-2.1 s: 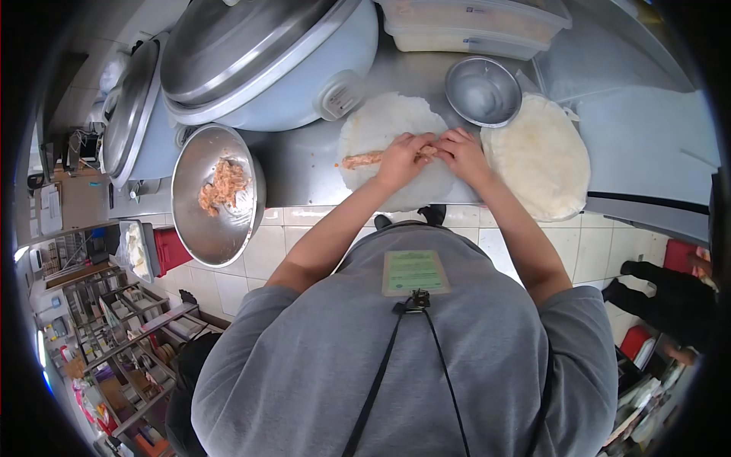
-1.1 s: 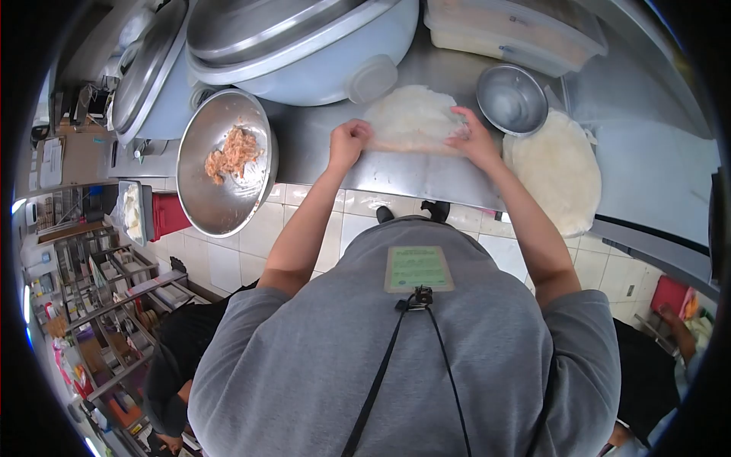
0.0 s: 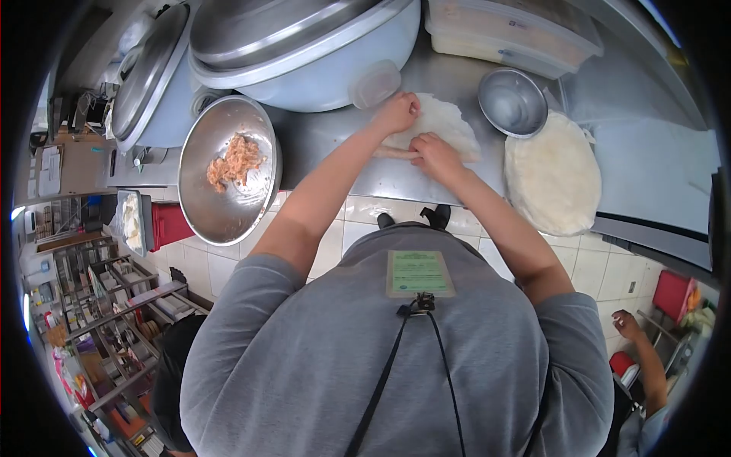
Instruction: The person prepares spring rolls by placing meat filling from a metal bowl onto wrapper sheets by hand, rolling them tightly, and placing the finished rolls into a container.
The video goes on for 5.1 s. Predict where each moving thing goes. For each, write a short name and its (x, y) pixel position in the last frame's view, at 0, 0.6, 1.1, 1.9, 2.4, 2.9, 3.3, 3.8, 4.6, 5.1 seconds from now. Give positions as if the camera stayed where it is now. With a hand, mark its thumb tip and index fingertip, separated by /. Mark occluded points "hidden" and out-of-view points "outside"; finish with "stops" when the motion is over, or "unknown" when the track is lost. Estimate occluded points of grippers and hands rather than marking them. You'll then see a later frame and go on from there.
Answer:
spring roll (wrapper with meat filling): (417, 142) (422, 141) (417, 147) (429, 151) (412, 147) (423, 142) (419, 140) (424, 130) (426, 116) (415, 151)
left hand: (417, 114)/(416, 109) (419, 114)/(417, 103) (422, 110)/(416, 102) (444, 118)/(434, 106) (379, 168)/(382, 147) (373, 144)/(371, 138) (405, 158)/(407, 150) (412, 150)/(416, 128) (420, 134)/(418, 105) (400, 161)/(402, 146)
right hand: (416, 162)/(414, 152) (368, 157)/(371, 142) (439, 167)/(440, 152) (462, 176)/(465, 161) (424, 170)/(427, 157) (470, 157)/(473, 154) (436, 162)/(434, 152) (444, 145)/(438, 127) (445, 126)/(438, 109) (436, 162)/(435, 151)

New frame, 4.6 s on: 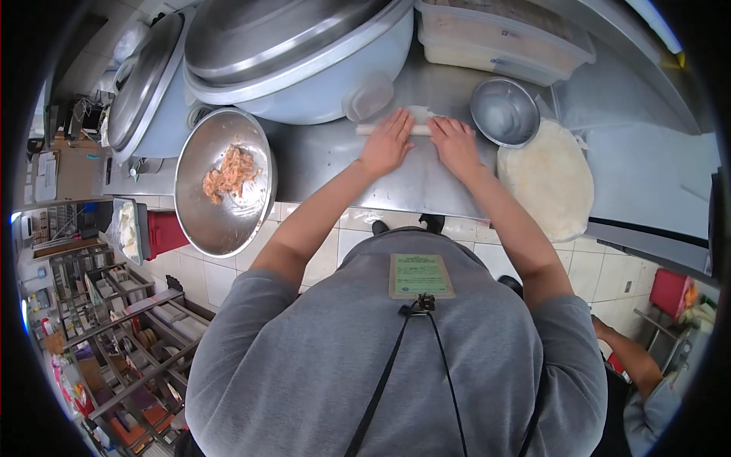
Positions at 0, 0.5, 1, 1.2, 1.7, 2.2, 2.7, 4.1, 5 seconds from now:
spring roll (wrapper with meat filling): (419, 128) (408, 162) (409, 174) (407, 174) (389, 176) (387, 176) (385, 176) (410, 150) (439, 152)
left hand: (413, 146)/(411, 116) (394, 173)/(395, 158) (391, 185)/(392, 170) (381, 183)/(382, 169) (376, 184)/(376, 171) (376, 184)/(374, 174) (376, 184)/(374, 173) (399, 158)/(404, 142) (444, 174)/(446, 154)
right hand: (438, 137)/(430, 121) (429, 173)/(428, 163) (491, 144)/(517, 144) (461, 139)/(459, 140) (409, 196)/(386, 160) (394, 196)/(368, 163) unknown

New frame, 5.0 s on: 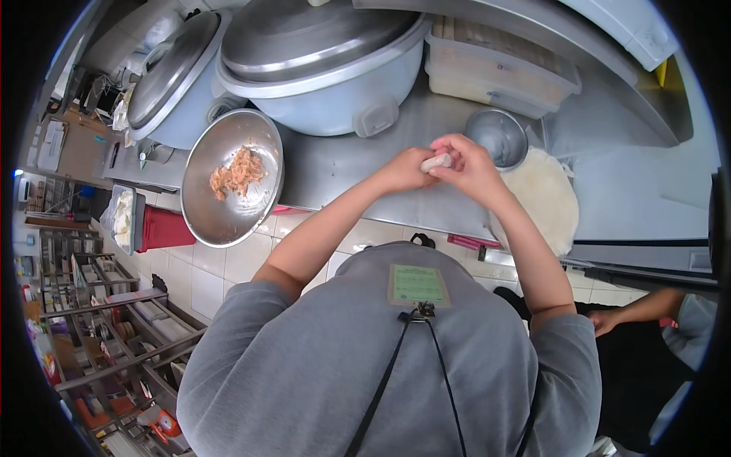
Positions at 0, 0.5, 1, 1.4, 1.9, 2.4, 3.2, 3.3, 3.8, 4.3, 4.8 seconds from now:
spring roll (wrapper with meat filling): (435, 163) (405, 139) (393, 143) (385, 141) (376, 135) (367, 125) (372, 142) (368, 143) (374, 146) (376, 138) (373, 147)
left hand: (438, 185)/(441, 169) (426, 141)/(431, 134) (419, 151)/(417, 149) (416, 144)/(416, 145) (409, 131)/(409, 140) (245, 127)/(286, 102) (400, 142)/(402, 136) (395, 144)/(396, 143) (406, 152)/(400, 156) (407, 147)/(404, 153) (408, 155)/(404, 163)
right hand: (436, 168)/(437, 154) (409, 136)/(410, 125) (390, 194)/(403, 146) (388, 206)/(399, 144) (374, 198)/(374, 130) (416, 123)/(411, 99) (377, 143)/(374, 132) (367, 161)/(369, 137) (374, 201)/(379, 142) (379, 207)/(385, 146) (392, 212)/(382, 141)

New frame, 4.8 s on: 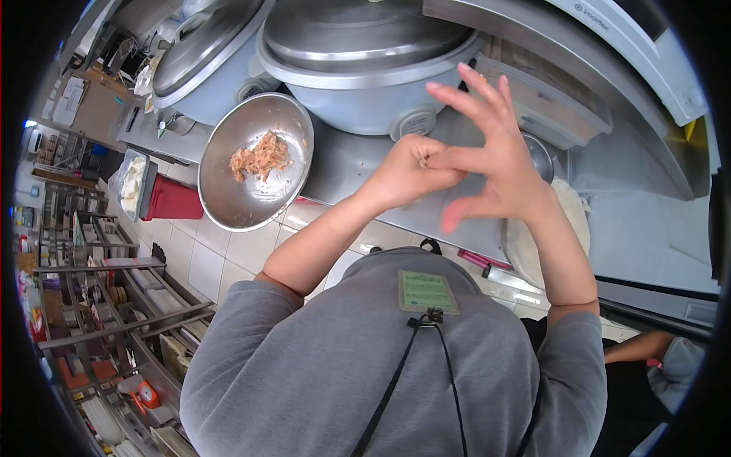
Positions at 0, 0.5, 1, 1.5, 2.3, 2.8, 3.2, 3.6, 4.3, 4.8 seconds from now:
spring roll (wrapper with meat filling): (425, 161) (424, 159) (428, 171) (429, 177) (529, 79) hidden hidden hidden hidden hidden
thin round wrapper sheet: (560, 231) (560, 231) (560, 231) (560, 231) (560, 231) (560, 231) (560, 231) (560, 231) (579, 225) (603, 244)
left hand: (455, 175)/(450, 181) (453, 172)/(453, 172) (458, 156)/(449, 168) (358, 148)/(369, 146) (309, 181)/(318, 177) (299, 197)/(309, 193) (351, 161)/(363, 162) (434, 159)/(440, 160) (537, 223)/(538, 220) (557, 248)/(574, 230)
right hand: (438, 231)/(437, 158) (433, 229)/(431, 157) (442, 187)/(449, 138) (425, 205)/(424, 179) (525, 55)/(513, 57) (513, 19)/(515, 20) (536, 66)/(539, 63) (546, 215)/(556, 204) (565, 230)/(568, 229) (610, 249)/(611, 250)

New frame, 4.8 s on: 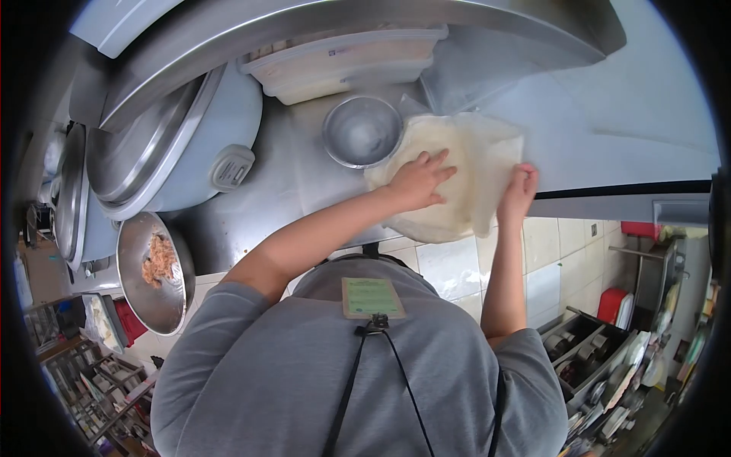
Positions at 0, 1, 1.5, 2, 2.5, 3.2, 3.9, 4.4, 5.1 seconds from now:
thin round wrapper sheet: (493, 171) (283, 196) (259, 217) (247, 253) stops
portion of minced meat filling: (158, 260) (158, 260) (158, 260) (161, 258) (164, 256) (156, 265) (161, 260) (165, 258) (169, 251)
left hand: (443, 198)/(454, 168) (243, 215)/(233, 199) (231, 252)/(224, 244) (141, 330)/(139, 329) (142, 317)/(142, 316) stops
right hand: (514, 165)/(516, 166) (323, 144)/(315, 138) (273, 216)/(259, 202) (155, 265)/(143, 258) (158, 254)/(153, 250) (155, 269)/(150, 267) (159, 265)/(152, 257) (161, 257)/(157, 254) (170, 252)/(166, 249)

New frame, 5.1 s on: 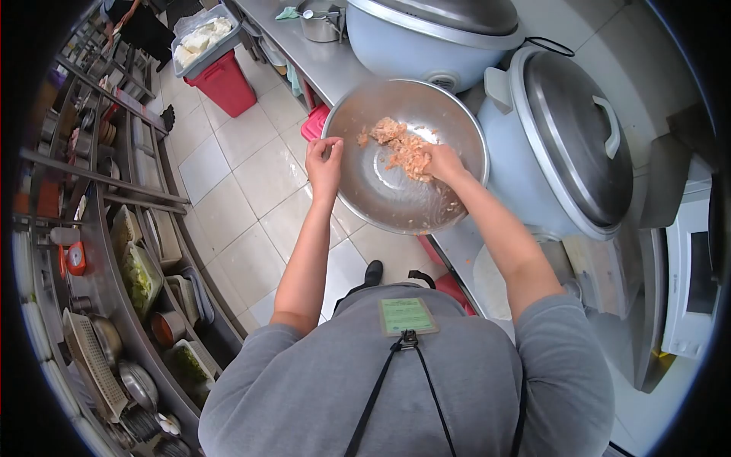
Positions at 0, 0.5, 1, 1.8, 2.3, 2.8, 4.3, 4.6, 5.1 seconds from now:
portion of minced meat filling: (412, 155) (414, 159) (421, 162) (422, 179) (422, 197) (425, 193) (423, 209) (422, 213) (437, 209)
right hand: (424, 165)/(421, 156) (424, 172)/(416, 151) (430, 160)/(430, 153) (415, 167)/(409, 163) (408, 191)/(407, 186) (427, 155)/(431, 155) (421, 219)/(421, 206) (419, 221)/(419, 214) (443, 221)/(440, 217)

